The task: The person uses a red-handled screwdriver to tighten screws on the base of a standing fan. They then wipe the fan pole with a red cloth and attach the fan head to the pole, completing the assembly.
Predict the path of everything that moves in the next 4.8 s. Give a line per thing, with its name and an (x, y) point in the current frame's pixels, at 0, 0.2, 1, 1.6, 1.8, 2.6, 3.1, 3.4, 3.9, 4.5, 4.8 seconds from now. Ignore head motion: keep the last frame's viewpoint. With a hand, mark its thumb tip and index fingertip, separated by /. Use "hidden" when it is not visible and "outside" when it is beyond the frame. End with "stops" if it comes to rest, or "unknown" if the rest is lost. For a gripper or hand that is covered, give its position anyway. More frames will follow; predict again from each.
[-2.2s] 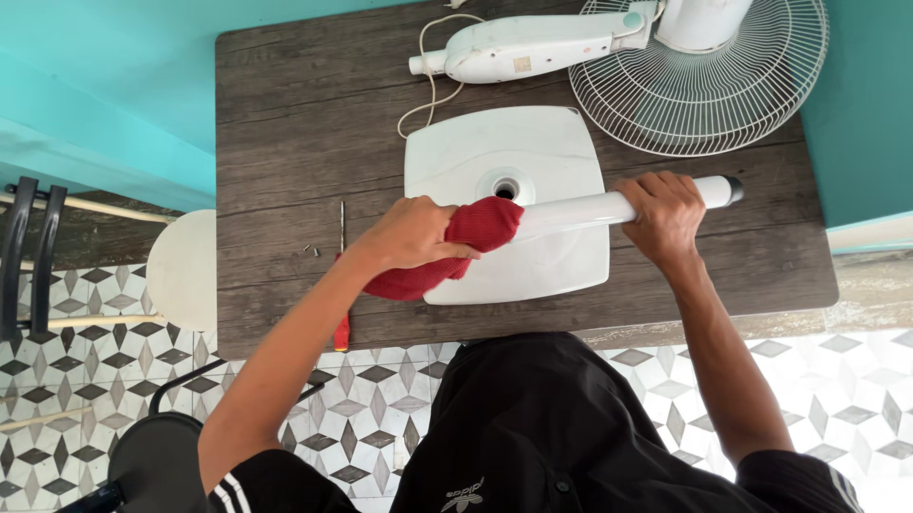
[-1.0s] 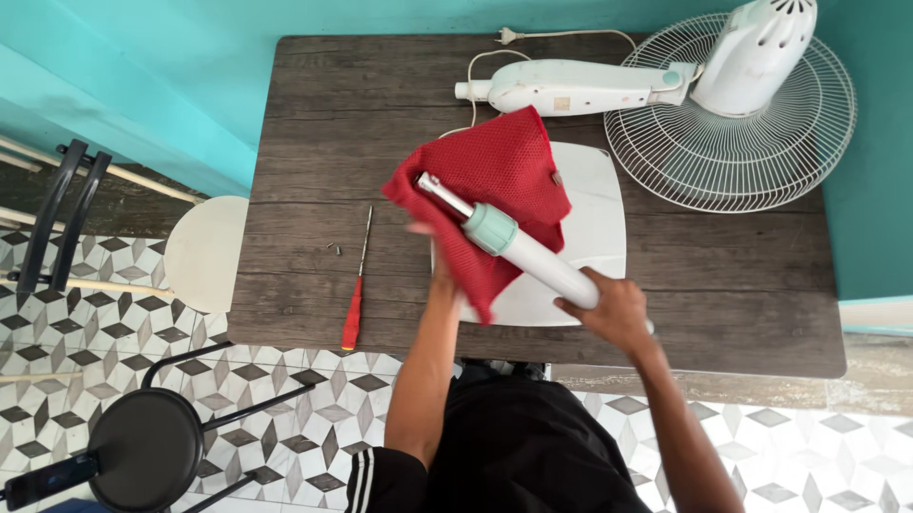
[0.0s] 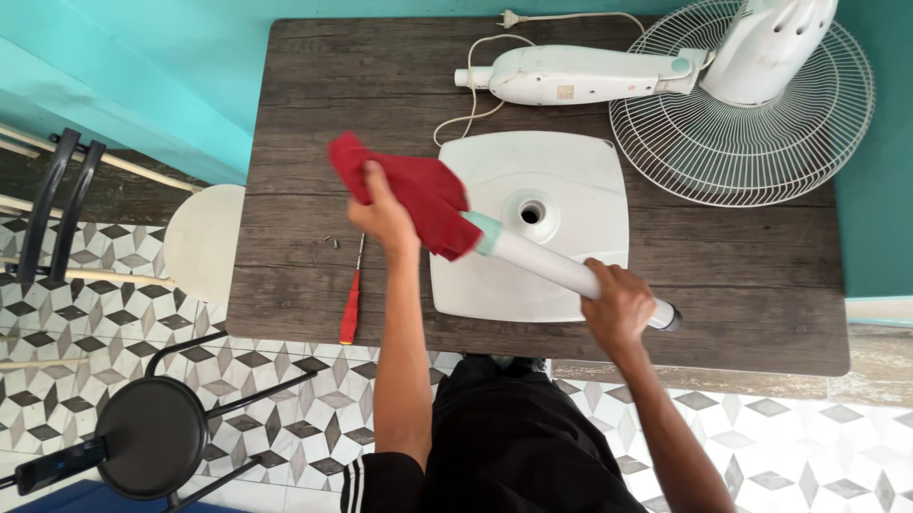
red cloth: (414, 197) (362, 194) (401, 280) (425, 286) (425, 287) (369, 259) (243, 242) (286, 230) (320, 183) (322, 166) (324, 172)
white fan pole with mint collar: (531, 256) (581, 215) (581, 105) (577, 141) (566, 142) (549, 169) stops
left hand: (364, 163)/(375, 161) (313, 173)/(317, 162) (375, 245)/(376, 243) (421, 263)/(392, 259) (421, 271)/(389, 267) (343, 241)/(337, 231) (177, 220)/(198, 205) (220, 209)/(250, 190) (282, 172)/(290, 166) (279, 171)/(265, 159) (274, 177)/(268, 167)
right hand: (591, 277)/(589, 262) (588, 276)/(614, 260) (521, 165)/(531, 162) (521, 179)/(529, 174) (517, 181)/(524, 181) (456, 235)/(484, 223) (329, 233)/(344, 225) (289, 227)/(307, 218) (318, 150)/(326, 153) (339, 161)/(362, 154) (346, 167)/(365, 156)

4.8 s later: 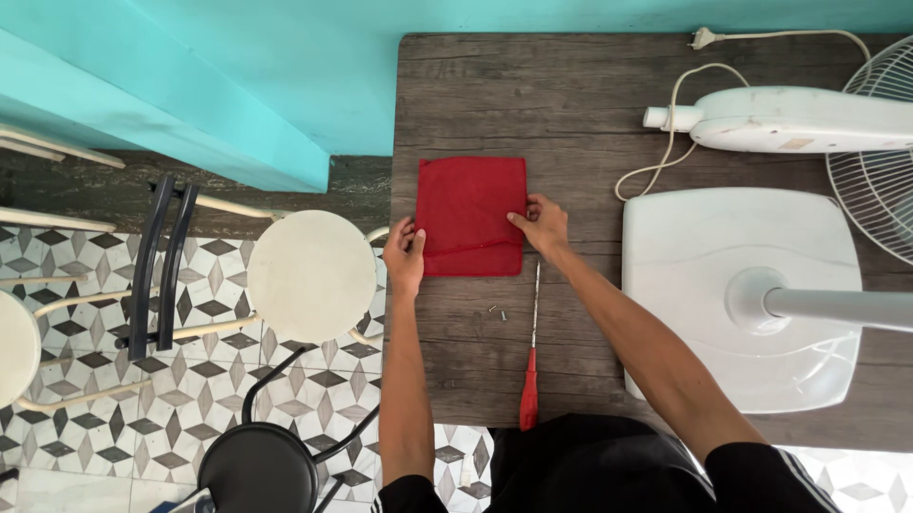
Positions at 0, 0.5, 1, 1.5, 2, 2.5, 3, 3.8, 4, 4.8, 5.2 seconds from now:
white fan pole with mint collar: (863, 308) (863, 308) (863, 308) (863, 308) (863, 308) (863, 308) (896, 300) outside outside stops
white fan head with wire grille: (873, 125) (873, 125) (873, 125) (873, 125) (873, 125) (873, 125) (873, 125) (873, 125) (873, 125) (873, 125) (896, 141)
left hand: (423, 232)/(411, 217) (474, 246)/(460, 225) (524, 252)/(512, 231) (581, 288)/(578, 253) (701, 309)/(686, 275) (831, 327)/(820, 287) (804, 316)/(781, 287) (799, 294)/(770, 285) (842, 308)/(824, 303) (816, 169)/(875, 112) (829, 149)/(890, 106)
right hand: (510, 217)/(526, 200) (521, 230)/(539, 211) (582, 253)/(576, 242) (777, 316)/(705, 279) (784, 324)/(795, 297) (824, 295)/(825, 262) (825, 263)/(820, 243) (866, 217)/(854, 207) outside/(909, 204) outside outside

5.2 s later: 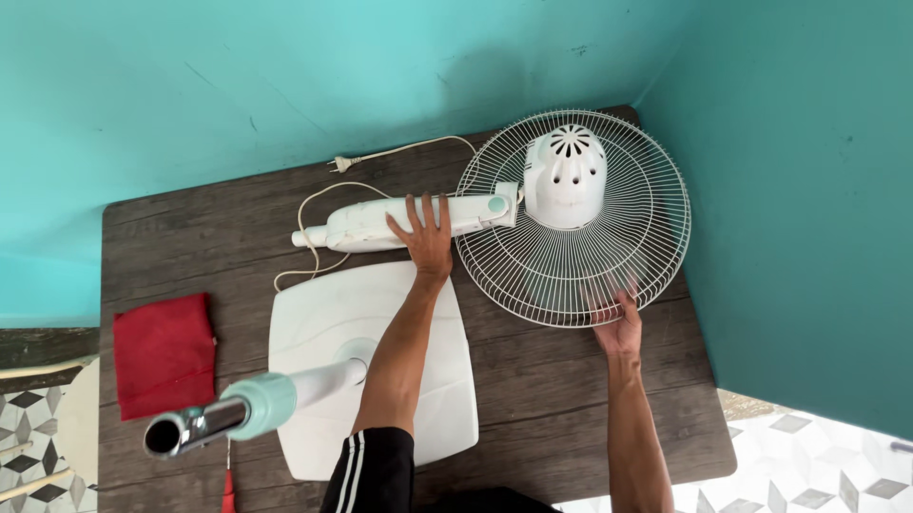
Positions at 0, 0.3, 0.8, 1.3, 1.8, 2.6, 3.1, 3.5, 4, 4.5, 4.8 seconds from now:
white fan head with wire grille: (531, 202) (531, 202) (522, 199) (524, 198) (523, 200) (526, 202) (528, 205) (537, 194) (557, 161) (532, 128) (478, 169)
left hand: (431, 232)/(443, 196) (430, 227)/(441, 196) (435, 232)/(436, 195) (430, 235)/(433, 193) (425, 235)/(434, 194) (436, 222)/(439, 194) (441, 229)/(441, 193) (448, 228)/(440, 187) (485, 219)/(448, 187) (528, 228)/(474, 191) (546, 280)/(510, 241)
right hand: (619, 292)/(626, 272) (616, 294)/(626, 267) (617, 292)/(628, 260) (613, 289)/(623, 259) (603, 287)/(613, 269) (602, 288)/(598, 277) (605, 296)/(618, 267) (631, 294)/(641, 259) (703, 286)/(726, 237) (714, 321)/(746, 240) (508, 329)/(552, 273)

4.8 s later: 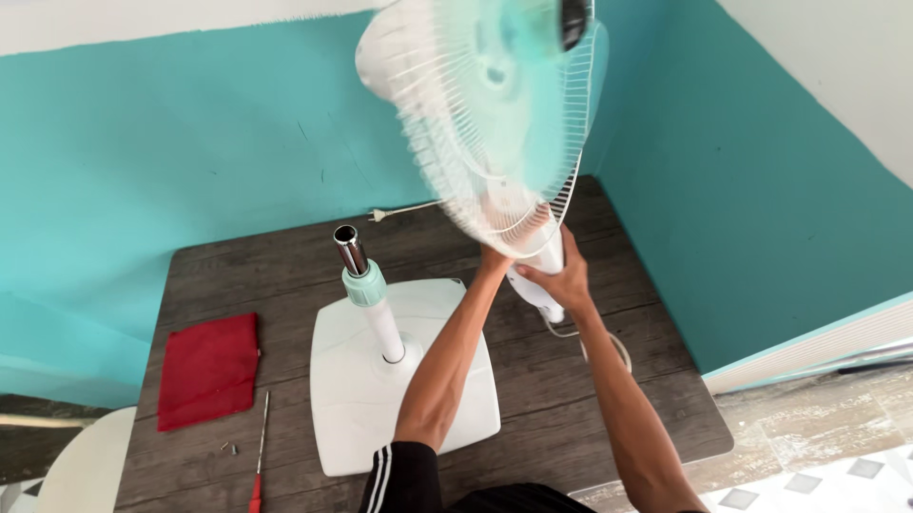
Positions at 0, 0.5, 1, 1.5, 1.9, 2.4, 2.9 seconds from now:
white fan head with wire grille: (492, 143) (475, 108) (468, 57) outside outside outside outside
left hand: (547, 212)/(518, 189) (540, 174)/(486, 143) (510, 155)/(403, 79) (462, 222)/(383, 193) (369, 143)/(289, 104) (311, 36)/outside (308, 35)/outside
right hand: (519, 271)/(553, 226) (510, 243)/(534, 188) (493, 215)/(497, 155) (446, 161)/(430, 118) (365, 73)/(356, 38) outside outside

